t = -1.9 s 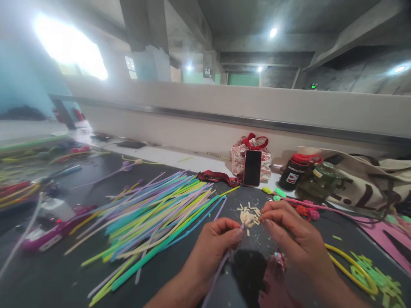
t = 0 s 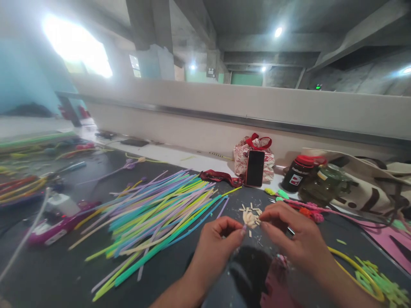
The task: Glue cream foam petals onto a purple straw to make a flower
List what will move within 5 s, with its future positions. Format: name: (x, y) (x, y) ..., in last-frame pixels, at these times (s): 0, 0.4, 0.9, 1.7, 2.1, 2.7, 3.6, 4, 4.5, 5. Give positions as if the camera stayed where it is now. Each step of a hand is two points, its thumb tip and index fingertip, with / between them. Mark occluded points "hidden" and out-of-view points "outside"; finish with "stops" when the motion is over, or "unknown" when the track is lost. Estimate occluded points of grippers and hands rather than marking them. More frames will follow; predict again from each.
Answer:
purple stem with cream flower: (245, 228) (241, 226) (241, 225) (242, 227) (241, 225) (236, 222) (252, 235) (251, 235) (244, 230) (236, 222)
left hand: (248, 232)/(244, 237) (243, 232)/(237, 236) (241, 230)/(242, 236) (247, 236)/(236, 238) (246, 233)/(236, 232) (243, 230)/(232, 229) (244, 241)/(249, 245) (244, 240)/(248, 245) (247, 238)/(241, 240) (246, 230)/(234, 233)
right hand: (264, 224)/(261, 226) (259, 214)/(255, 212) (261, 219)/(255, 218) (262, 226)/(258, 224) (250, 240)/(249, 239) (221, 263)/(223, 258) (256, 250)/(250, 230) (255, 245)/(252, 234) (269, 243)/(264, 221) (227, 264)/(231, 276)

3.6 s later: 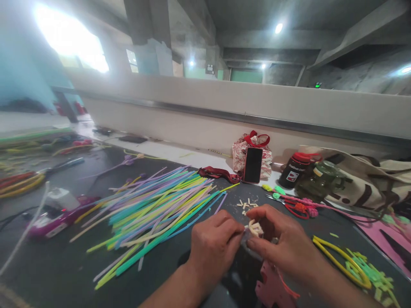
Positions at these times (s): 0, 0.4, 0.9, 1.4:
purple stem with cream flower: (249, 228) (247, 228) (240, 222) (233, 216)
left hand: (241, 233)/(245, 237) (240, 231)/(244, 237) (243, 230)/(237, 232) (242, 222)/(231, 225)
right hand: (251, 241)/(246, 223) (251, 236)/(248, 226) (265, 234)/(260, 214) (224, 254)/(228, 265)

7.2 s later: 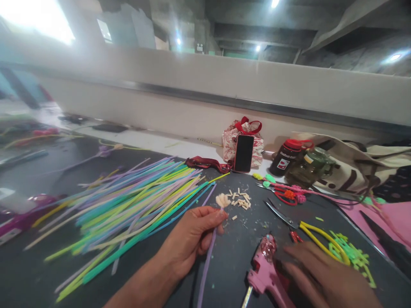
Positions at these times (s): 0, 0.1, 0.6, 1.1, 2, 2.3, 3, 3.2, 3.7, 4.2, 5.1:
purple stem with cream flower: (221, 210) (217, 206) (218, 207) (219, 207) (221, 208) (221, 209) (222, 212) (220, 210) (228, 218) (229, 220) (229, 224)
small cream petal piece: hidden hidden hidden (249, 192) (227, 217) (227, 216) (229, 218) (228, 217) (238, 206) (237, 205) hidden
left hand: (227, 212)/(221, 225) (222, 208)/(217, 221) (222, 207)/(218, 224) (224, 208)/(220, 221) (228, 215)/(225, 221) (228, 216)/(224, 223) (229, 219)/(224, 226) (228, 217)/(224, 225) (231, 222)/(227, 230) (233, 226)/(226, 234) (235, 232)/(228, 236)
right hand: (290, 271)/(280, 255) (281, 228)/(274, 230) (249, 196)/(250, 198) (248, 193)/(251, 196) (232, 220)/(232, 225) (232, 218)/(231, 224) (229, 220)/(231, 225) (229, 221)/(233, 226) (248, 215)/(245, 222) (244, 214)/(241, 220) (243, 216)/(240, 223)

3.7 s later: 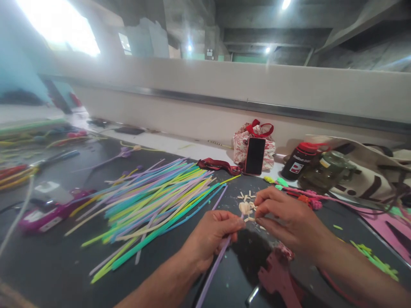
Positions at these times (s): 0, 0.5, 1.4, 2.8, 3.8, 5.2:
purple stem with cream flower: (242, 218) (244, 221) (244, 224) (241, 214) (251, 234) (235, 207)
left hand: (245, 223)/(242, 230) (247, 226)/(240, 234) (250, 232)/(242, 237) (247, 218)/(240, 227) (249, 236)/(247, 253) (234, 210)/(245, 217)
right hand: (263, 217)/(260, 223) (259, 215)/(255, 221) (258, 217)/(255, 224) (274, 218)/(263, 213) (271, 260)/(252, 210) (223, 226)/(224, 252)

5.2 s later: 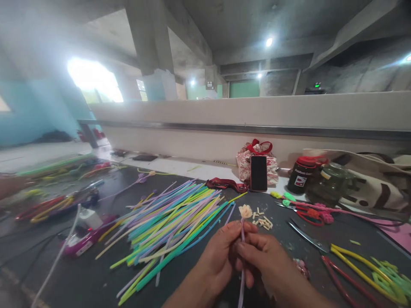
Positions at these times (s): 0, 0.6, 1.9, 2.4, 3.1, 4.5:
purple stem with cream flower: (243, 222) (247, 232) (255, 234) (249, 230) (246, 231) (242, 221)
left hand: (242, 224)/(252, 231) (250, 236)/(245, 239) (250, 237)/(253, 239) (249, 232)/(250, 237) (253, 235)/(246, 241) (242, 225)/(247, 232)
right hand: (233, 240)/(237, 266) (239, 257)/(249, 284) (265, 252)/(261, 249) (275, 240)/(269, 236) (298, 232)/(292, 227) (273, 209)/(264, 214)

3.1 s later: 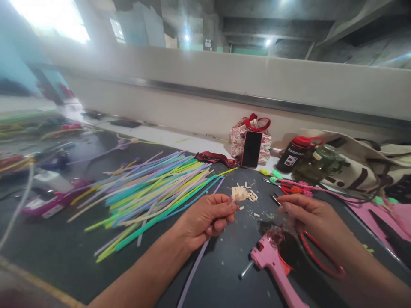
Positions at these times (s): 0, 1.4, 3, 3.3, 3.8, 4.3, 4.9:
purple stem with cream flower: (233, 202) (229, 193) (236, 201) (240, 208) (244, 213) (243, 216) (245, 219)
left hand: (239, 207)/(232, 211) (229, 197)/(233, 203) (241, 206)/(239, 214) (243, 211)/(243, 221) (248, 218)/(245, 227) (247, 221)/(246, 229) (242, 225)/(243, 235)
right hand: (282, 206)/(276, 201) (260, 185)/(251, 188) (283, 243)/(278, 243) (260, 208)/(255, 202) (261, 213)/(258, 214) (260, 215)/(254, 216) (260, 216)/(258, 225)

